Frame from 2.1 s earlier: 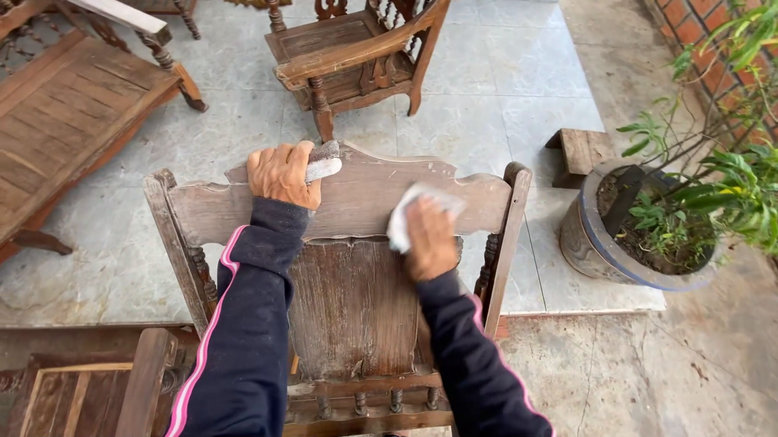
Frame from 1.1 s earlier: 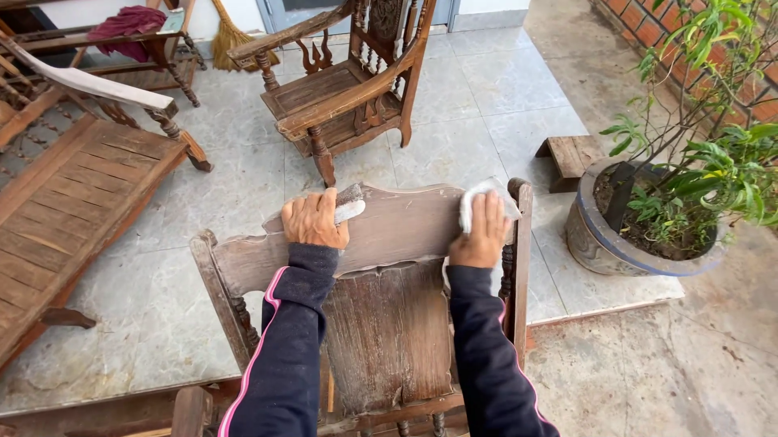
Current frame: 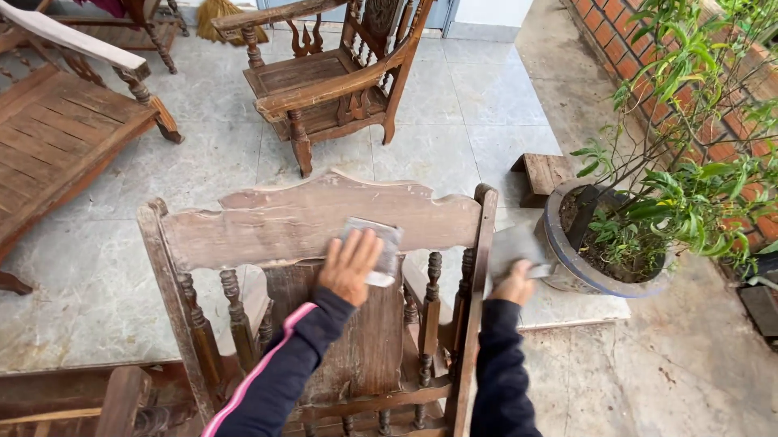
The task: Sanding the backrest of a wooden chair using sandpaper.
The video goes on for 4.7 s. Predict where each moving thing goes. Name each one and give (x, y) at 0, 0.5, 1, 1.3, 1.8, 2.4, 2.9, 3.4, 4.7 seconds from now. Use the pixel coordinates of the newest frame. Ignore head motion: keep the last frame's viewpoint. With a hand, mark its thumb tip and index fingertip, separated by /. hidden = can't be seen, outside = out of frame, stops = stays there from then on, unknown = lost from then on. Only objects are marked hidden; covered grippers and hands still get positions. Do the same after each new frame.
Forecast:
folded dark grey sandpaper: (371, 250) (456, 245) (451, 243) (466, 215) (458, 228) (394, 243) (373, 244) (405, 244) (382, 230)
left hand: (358, 263)/(377, 239) (446, 261)/(461, 235) (446, 257)/(459, 242) (461, 230)/(473, 212) (452, 244)/(455, 241) (393, 247)/(413, 242) (363, 249)/(391, 245) (397, 250)/(423, 242) (374, 238)/(398, 229)
right hand: (526, 261)/(514, 261) (506, 259)/(502, 257) (507, 258)/(502, 254) (508, 260)/(504, 256) stops

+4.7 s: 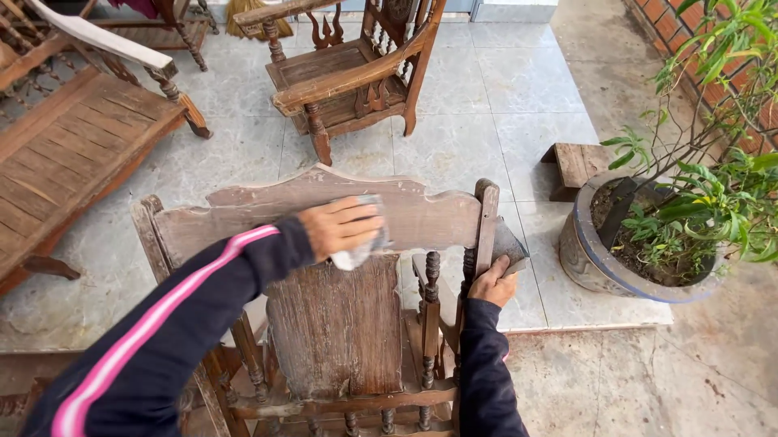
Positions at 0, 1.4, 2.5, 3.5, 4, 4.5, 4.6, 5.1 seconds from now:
folded white-grey sandpaper: (509, 246) (511, 245) (512, 259) (526, 263) (525, 263) (522, 259) (526, 254) (531, 257)
folded dark grey sandpaper: (360, 229) (448, 245) (298, 219) (325, 219) (297, 224) (301, 251) (223, 258) (238, 260)
left hand: (353, 237)/(375, 228) (443, 248)/(461, 238) (319, 229)/(307, 206) (335, 221)/(331, 211) (306, 231)/(301, 218) (318, 263)/(306, 251) (257, 260)/(215, 245) (281, 258)/(272, 250)
right hand: (505, 257)/(505, 254) (505, 255)/(507, 250) (507, 263)/(506, 263) (516, 263)/(506, 265) (516, 264)/(507, 266) (515, 260)/(507, 262) (519, 257)/(509, 265) (523, 258)/(512, 268)

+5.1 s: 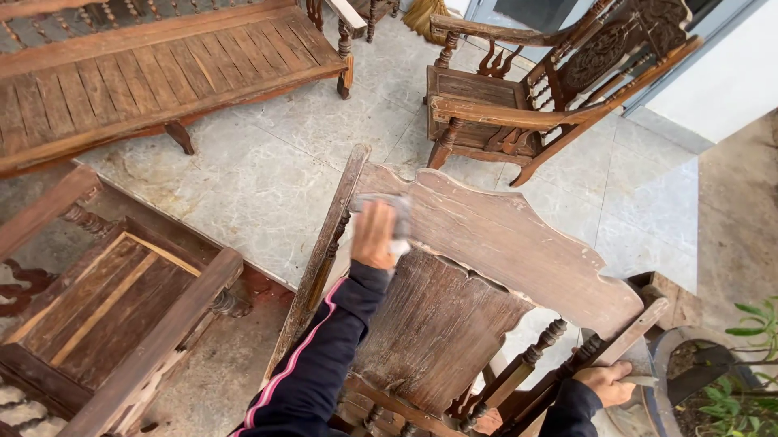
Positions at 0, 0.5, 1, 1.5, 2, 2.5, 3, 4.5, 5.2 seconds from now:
folded white-grey sandpaper: (638, 365) (634, 362) (634, 364) (628, 385) (412, 226) (481, 263) (518, 289) (441, 205) (564, 270)
folded dark grey sandpaper: (383, 220) (402, 228) (448, 249) (419, 240) (318, 192) (321, 191) (316, 190) stops
left hand: (420, 238)/(417, 227) (422, 239)/(418, 234) (454, 252)/(449, 256) (421, 250)/(430, 232) (311, 196)/(317, 195) (310, 199)/(315, 200) stops
right hand: (631, 362)/(609, 363) (626, 359)/(606, 356) (624, 358)/(600, 356) (634, 392)/(630, 386) (406, 254)/(406, 218) (456, 284)/(475, 254) (499, 300)/(511, 280) (439, 227)/(441, 195) (538, 274)/(559, 257)

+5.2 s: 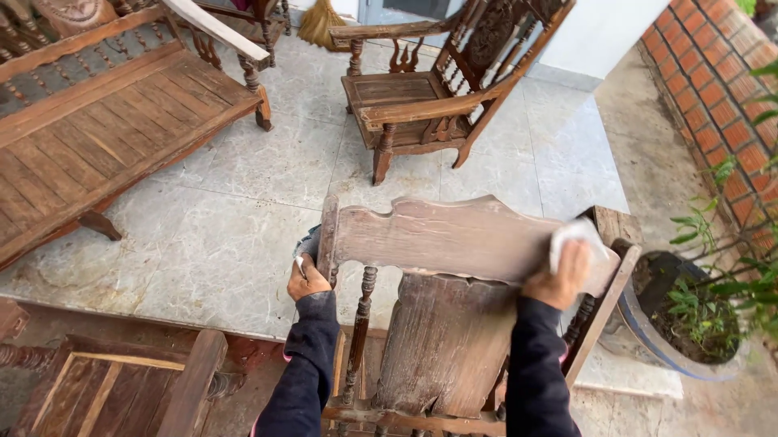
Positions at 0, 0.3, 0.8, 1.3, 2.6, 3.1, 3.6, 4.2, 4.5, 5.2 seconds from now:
folded white-grey sandpaper: (576, 249) (386, 238) (363, 252) (365, 260) (430, 232) (515, 227) (502, 237) (498, 245) (472, 231) (415, 252)
right hand: (553, 259)/(569, 239) (414, 251)/(396, 227) (386, 262)/(353, 257) (377, 277)/(353, 265) (434, 252)/(412, 236) (497, 248)/(486, 221) (495, 261)/(494, 227) (492, 261)/(494, 236) (458, 244)/(472, 216) (431, 269)/(407, 246)

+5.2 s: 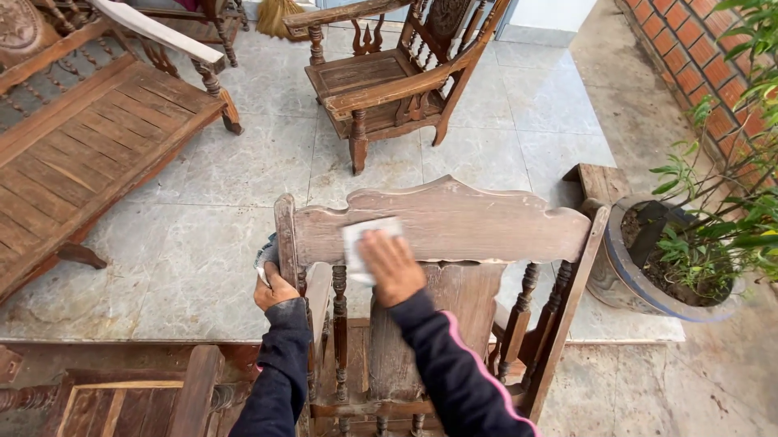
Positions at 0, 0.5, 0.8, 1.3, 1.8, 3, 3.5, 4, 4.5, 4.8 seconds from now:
folded white-grey sandpaper: (373, 246) (409, 267) (519, 263) (456, 222) (417, 220) (383, 212) (470, 233) (405, 245) (348, 228) (324, 227)
folded dark grey sandpaper: (267, 256) (266, 254) (267, 256) (280, 254) (284, 252) (279, 251) (279, 256) (286, 251) (280, 250) (279, 251)
right hand: (393, 261)/(363, 242) (426, 283)/(417, 249) (506, 278)/(515, 253) (445, 249)/(441, 215) (427, 232)/(400, 216) (392, 221)/(365, 208) (481, 248)/(454, 236) (413, 261)/(380, 253) (362, 250)/(322, 242) (346, 229)/(305, 234)

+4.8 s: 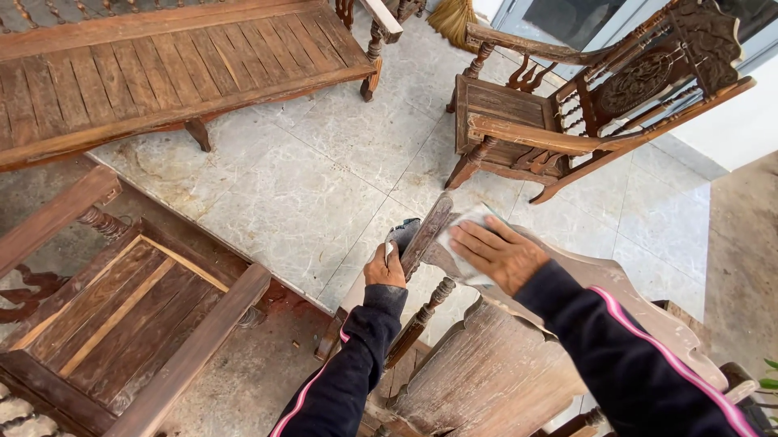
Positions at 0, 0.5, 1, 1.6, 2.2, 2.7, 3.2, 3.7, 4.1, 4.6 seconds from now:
folded white-grey sandpaper: (472, 243) (500, 251) (462, 261) (474, 242) (526, 311) (466, 303) (654, 405) (638, 395) (491, 286) (472, 258)
right hand: (490, 256)/(452, 239) (509, 265)/(473, 246) (472, 275)/(449, 247) (469, 264)/(469, 224) (516, 332)/(522, 295) (473, 317)/(480, 291) (637, 415)/(687, 404) (613, 396)/(638, 376) (489, 305)/(499, 273) (477, 280)/(487, 244)

